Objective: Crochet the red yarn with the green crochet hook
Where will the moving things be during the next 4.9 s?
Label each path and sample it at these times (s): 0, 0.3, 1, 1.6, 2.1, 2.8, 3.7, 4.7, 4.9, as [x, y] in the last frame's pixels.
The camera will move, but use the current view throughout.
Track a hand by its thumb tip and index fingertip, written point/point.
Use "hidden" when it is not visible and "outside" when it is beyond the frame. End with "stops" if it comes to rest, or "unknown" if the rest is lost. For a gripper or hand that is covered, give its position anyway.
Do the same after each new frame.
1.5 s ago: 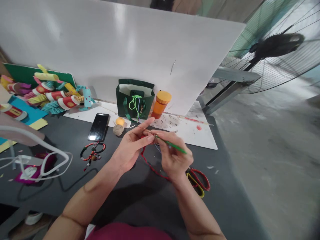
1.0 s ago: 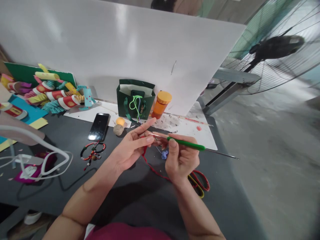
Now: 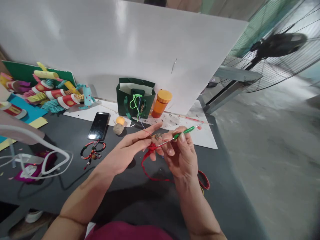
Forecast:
green crochet hook: [184, 133] [185, 131] [187, 154] [186, 131] [188, 129] [189, 128] [198, 128] stops
red yarn crochet piece with pendant and cord: [153, 147] [153, 145] [159, 142] [160, 142] [164, 142] [159, 141] [160, 143] [165, 145] [165, 146]
left hand: [154, 140]/[165, 128] [157, 137]/[163, 124] [165, 146]/[158, 117] [164, 147]/[158, 117] [162, 141]/[160, 120] [158, 140]/[159, 124] [159, 142]/[160, 128] [163, 147]/[162, 122] [164, 146]/[166, 127]
right hand: [180, 134]/[176, 136] [179, 131]/[173, 133] [165, 141]/[166, 137] [177, 129]/[173, 129] [181, 128]/[177, 128] [179, 128]/[178, 129] [187, 127]/[182, 130] [189, 129]/[183, 132] [189, 130]/[185, 132]

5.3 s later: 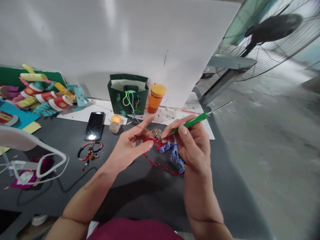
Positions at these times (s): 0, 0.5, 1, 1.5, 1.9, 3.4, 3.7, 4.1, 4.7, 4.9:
green crochet hook: [191, 123] [191, 123] [190, 123] [194, 123] [196, 122] [194, 125] [190, 125] [186, 124] [174, 126] [172, 127]
red yarn crochet piece with pendant and cord: [157, 141] [156, 141] [157, 141] [157, 140] [157, 140] [160, 140] [163, 140] [161, 137] [154, 136] [153, 135]
left hand: [156, 143]/[158, 125] [155, 142]/[155, 119] [155, 142]/[154, 116] [153, 140]/[154, 117] [150, 140]/[151, 139] [154, 142]/[155, 117] [157, 142]/[155, 117] [156, 137]/[153, 115] [153, 137]/[145, 111] [152, 138]/[146, 112]
right hand: [179, 125]/[174, 127] [177, 126]/[172, 128] [175, 126]/[171, 128] [179, 127]/[174, 128] [183, 124]/[179, 127] [177, 129]/[173, 129] [175, 129]/[171, 129] [170, 124]/[167, 125] [158, 127]/[156, 126] [154, 129]/[153, 127]

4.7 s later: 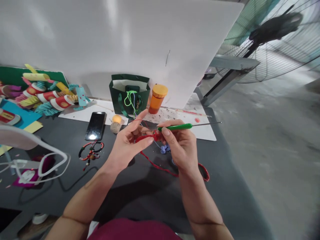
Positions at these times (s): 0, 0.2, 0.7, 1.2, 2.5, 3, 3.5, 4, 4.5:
left hand: [154, 138]/[147, 111] [154, 139]/[148, 112] [154, 138]/[149, 114] [156, 140]/[150, 114] [155, 143]/[152, 114] [154, 144]/[155, 125] [156, 143]/[156, 127] [156, 140]/[155, 136] [155, 142]/[154, 138]

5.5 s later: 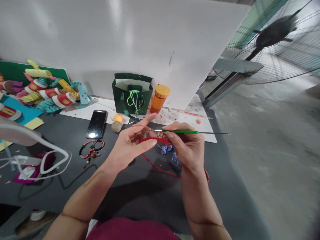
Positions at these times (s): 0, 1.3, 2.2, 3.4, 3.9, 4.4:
green crochet hook: [182, 131] [183, 130] [182, 132] [177, 132] [179, 143] [184, 130]
red yarn crochet piece with pendant and cord: [161, 139] [161, 139] [160, 139] [155, 146] [153, 139] [155, 139]
left hand: [159, 142]/[155, 139] [157, 140]/[154, 139] [155, 142]/[142, 103] [159, 154]/[142, 108] [153, 139]/[126, 101] [152, 140]/[142, 103]
right hand: [164, 131]/[164, 129] [165, 131]/[164, 128] [169, 135]/[166, 132] [167, 133]/[166, 131] [160, 134]/[155, 132] [174, 130]/[172, 129]

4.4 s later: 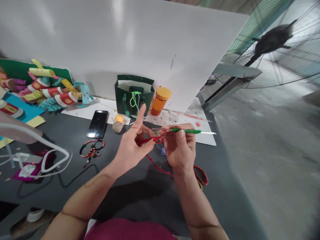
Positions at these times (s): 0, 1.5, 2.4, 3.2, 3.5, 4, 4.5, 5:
green crochet hook: [186, 131] [191, 144] [177, 144] [179, 131] [178, 140] [170, 146] [185, 138] [190, 132]
left hand: [154, 140]/[145, 104] [154, 139]/[150, 111] [155, 137]/[155, 116] [156, 139]/[156, 114] [157, 135]/[150, 110] [159, 136]/[153, 113] [155, 136]/[159, 119] [154, 139]/[162, 122]
right hand: [177, 130]/[174, 129] [170, 142]/[167, 140] [161, 140]/[162, 137] [168, 132]/[167, 131] [161, 136]/[161, 133] [156, 138]/[158, 134] [171, 135]/[170, 134] [181, 132]/[176, 131]

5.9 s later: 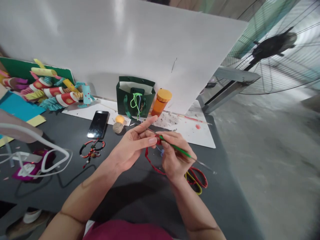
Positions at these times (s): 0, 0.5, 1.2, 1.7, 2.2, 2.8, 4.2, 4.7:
green crochet hook: [177, 148] [194, 137] [194, 136] [193, 134] [173, 135] [173, 134] [167, 126] [164, 121]
red yarn crochet piece with pendant and cord: [158, 140] [159, 144] [155, 150] [151, 156] [152, 149] [158, 141] [158, 137] [157, 136]
left hand: [160, 139]/[159, 118] [156, 142]/[160, 120] [158, 143]/[163, 124] [158, 152]/[168, 129] [162, 149]/[163, 122] [158, 139]/[154, 113] [150, 128]/[146, 111] [150, 124]/[147, 114]
right hand: [160, 141]/[162, 138] [179, 137]/[177, 134] [180, 137]/[177, 135] [181, 136]/[177, 135] [167, 135]/[163, 135] [160, 133]/[157, 131] [165, 134]/[167, 122] [165, 134]/[171, 122]

